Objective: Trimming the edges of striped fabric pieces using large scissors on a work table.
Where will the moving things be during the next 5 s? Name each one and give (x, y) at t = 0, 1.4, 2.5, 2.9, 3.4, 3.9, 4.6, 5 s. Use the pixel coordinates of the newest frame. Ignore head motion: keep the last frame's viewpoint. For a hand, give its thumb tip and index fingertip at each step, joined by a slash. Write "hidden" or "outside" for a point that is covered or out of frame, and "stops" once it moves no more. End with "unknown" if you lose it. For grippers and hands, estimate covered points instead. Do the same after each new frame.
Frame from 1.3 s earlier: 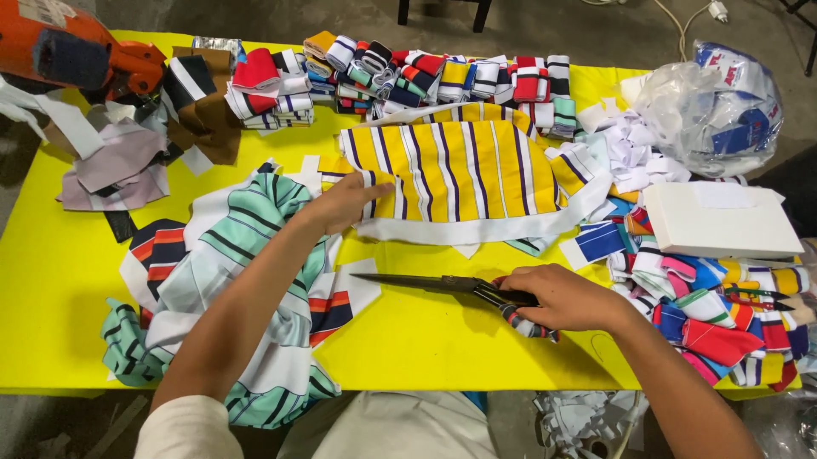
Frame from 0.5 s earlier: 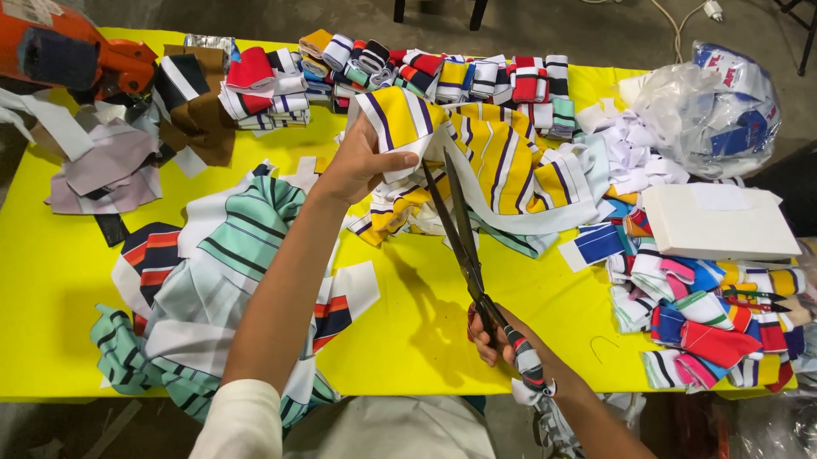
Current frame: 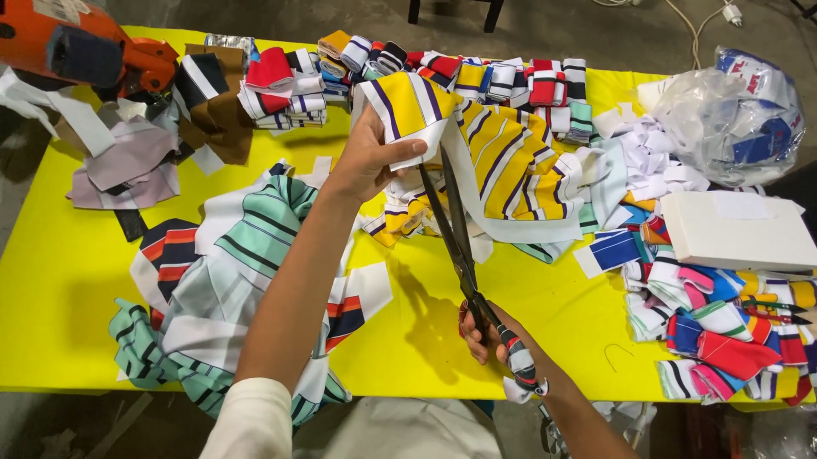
large black scissors: (468, 282) (468, 255) (469, 256) (468, 256) (469, 259) (474, 256) stops
left hand: (427, 139)/(400, 97) (439, 166)/(420, 94) (452, 181)/(424, 103) (451, 181)/(426, 103) (450, 181)/(425, 102) (459, 192)/(440, 117) (454, 199)/(436, 122) (455, 199)/(438, 121)
right hand: (503, 355)/(468, 328) (468, 300)/(464, 298) (467, 304)/(468, 304) (466, 304)/(465, 306) (467, 305)/(465, 309) (470, 312)/(470, 305) (470, 305)/(474, 308) (470, 303)/(473, 308)

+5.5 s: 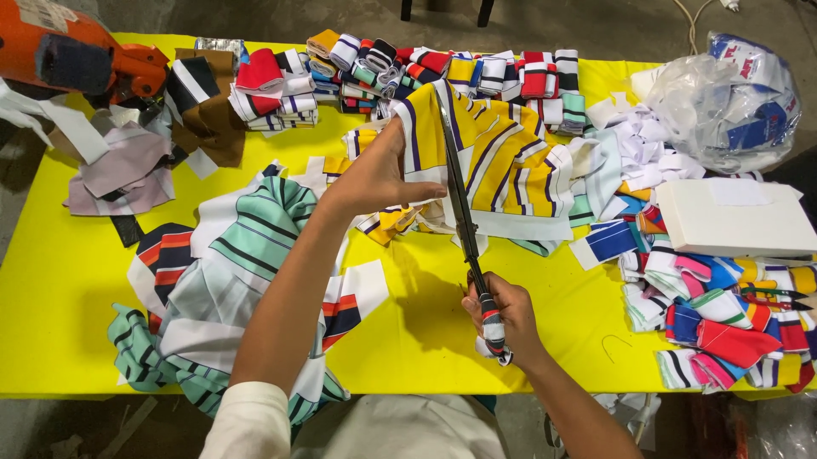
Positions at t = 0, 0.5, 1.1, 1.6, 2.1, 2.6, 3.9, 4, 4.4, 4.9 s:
large black scissors: (470, 250) (493, 276) (479, 296) (479, 296) (479, 296) (479, 296) (491, 258) (491, 237) (462, 265) (458, 227)
yellow striped fabric piece: (477, 156) (472, 148) (475, 152) (448, 168) (439, 183) (492, 118) (476, 133) (475, 127) (472, 121) (478, 122)
left hand: (445, 196)/(426, 121) (420, 176)/(408, 102) (425, 117)/(409, 93) (364, 148)/(370, 158) (290, 229)/(307, 205) (372, 118)/(368, 124) (384, 132)/(379, 105) (387, 129)/(379, 100) (405, 135)/(392, 87) (427, 149)/(413, 88)
right hand: (463, 299)/(466, 307) (511, 349)/(506, 329) (479, 259)/(505, 205) (503, 211)/(513, 185) (627, 191)/(615, 188) (666, 83)/(671, 91) (522, 307)/(514, 292) (511, 295)/(507, 288) (476, 295)/(459, 303) (470, 243)/(455, 260)

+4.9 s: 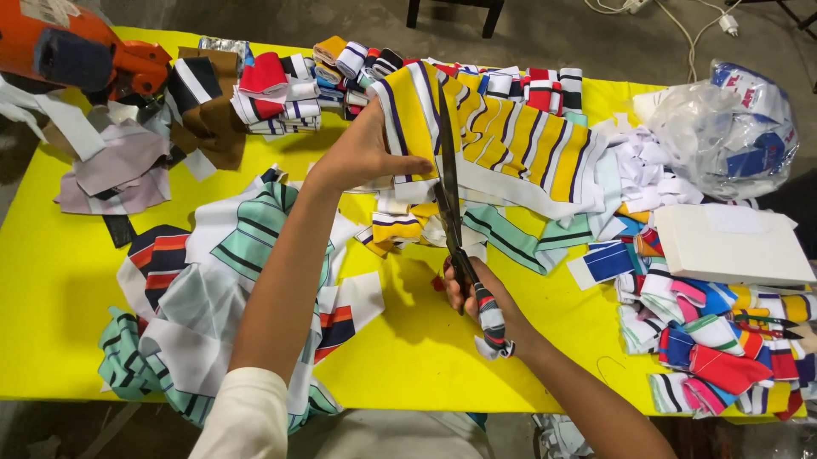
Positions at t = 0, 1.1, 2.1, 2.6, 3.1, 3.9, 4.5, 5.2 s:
large black scissors: (456, 242) (467, 229) (469, 233) (468, 233) (467, 234) (489, 290) (463, 297) (463, 297)
yellow striped fabric piece: (483, 143) (493, 145) (496, 146) (496, 145) (496, 146) (474, 144) (474, 161) (470, 189)
left hand: (430, 167)/(419, 104) (474, 195)/(451, 121) (468, 198)/(448, 127) (463, 198)/(444, 126) (458, 200)/(444, 124) (402, 163)/(398, 106) (413, 122)/(403, 117) (335, 97)/(336, 102)
right hand: (467, 258)/(451, 275) (455, 289)/(465, 273) (457, 297)/(464, 293) (459, 294)/(464, 297) (457, 294)/(465, 300) (507, 357)/(519, 305) (502, 255)/(509, 223) (567, 260)/(556, 215)

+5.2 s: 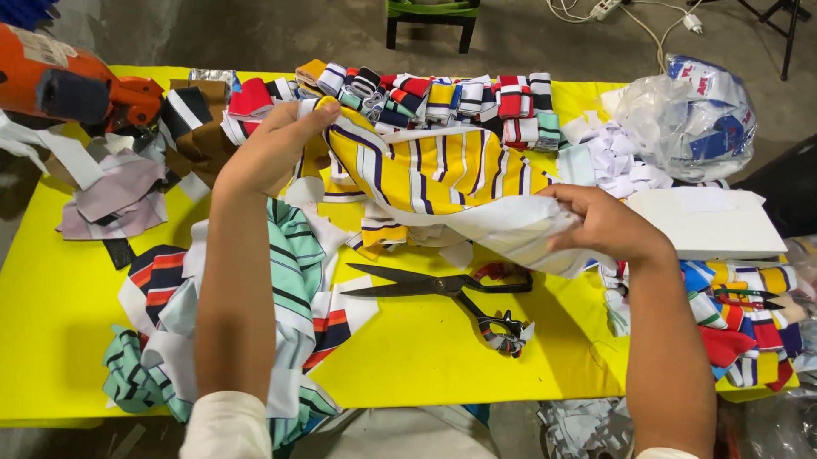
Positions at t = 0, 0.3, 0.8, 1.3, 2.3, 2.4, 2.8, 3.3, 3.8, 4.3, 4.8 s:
yellow striped fabric piece: (447, 185) (441, 211) (427, 279) (449, 166) (440, 185) (439, 184) (431, 183) (443, 187) (448, 179) (438, 167) (433, 167)
left hand: (314, 110)/(317, 115) (324, 222)/(314, 224) (310, 371)/(336, 347) (364, 184)/(360, 185) (380, 200)/(383, 200) (378, 202)/(383, 201) (379, 217)/(361, 213) (385, 169)/(371, 168) (389, 178)/(384, 146) (375, 159)/(367, 134) (369, 154)/(359, 129)
right hand: (544, 244)/(530, 204) (558, 266)/(541, 272) (552, 351)/(531, 344) (556, 171)/(570, 155) (543, 200)/(542, 193) (540, 201)/(540, 195) (518, 206)/(518, 202) (500, 220)/(504, 206) (485, 320)/(467, 283) (495, 321)/(465, 269) (499, 300)/(465, 266)

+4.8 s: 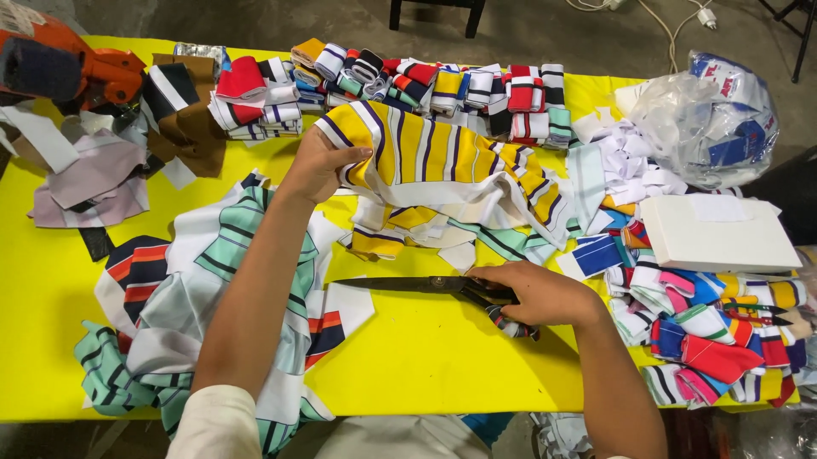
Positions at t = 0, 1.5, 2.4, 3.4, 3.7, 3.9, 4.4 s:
large black scissors: (449, 286) (436, 222) (432, 225) (434, 227) (426, 224) (423, 217) (411, 198)
yellow striped fabric piece: (440, 166) (422, 158) (426, 162) (433, 169) (431, 164) (429, 159) (425, 151)
left hand: (372, 149)/(362, 121) (381, 177)/(371, 131) (381, 109)/(366, 117) (387, 117)/(383, 122) (390, 119)/(379, 125) (397, 123)/(383, 123) (398, 125)/(376, 87)
right hand: (505, 310)/(470, 272) (458, 297)/(445, 242) (450, 297)/(435, 245) (455, 291)/(432, 265) (444, 302)/(430, 273) (432, 298)/(426, 255) (410, 267)/(403, 231)

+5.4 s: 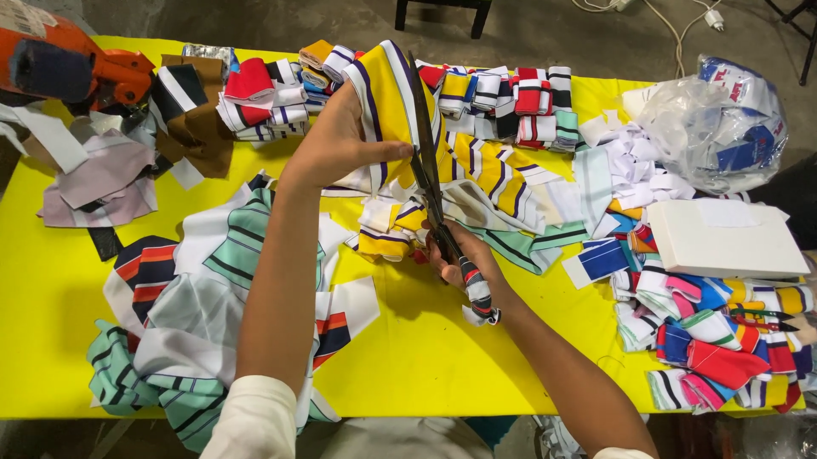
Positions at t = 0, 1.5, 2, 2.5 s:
left hand: (409, 146)/(394, 88) (416, 156)/(399, 80) stops
right hand: (448, 270)/(423, 227) (434, 268)/(424, 238) stops

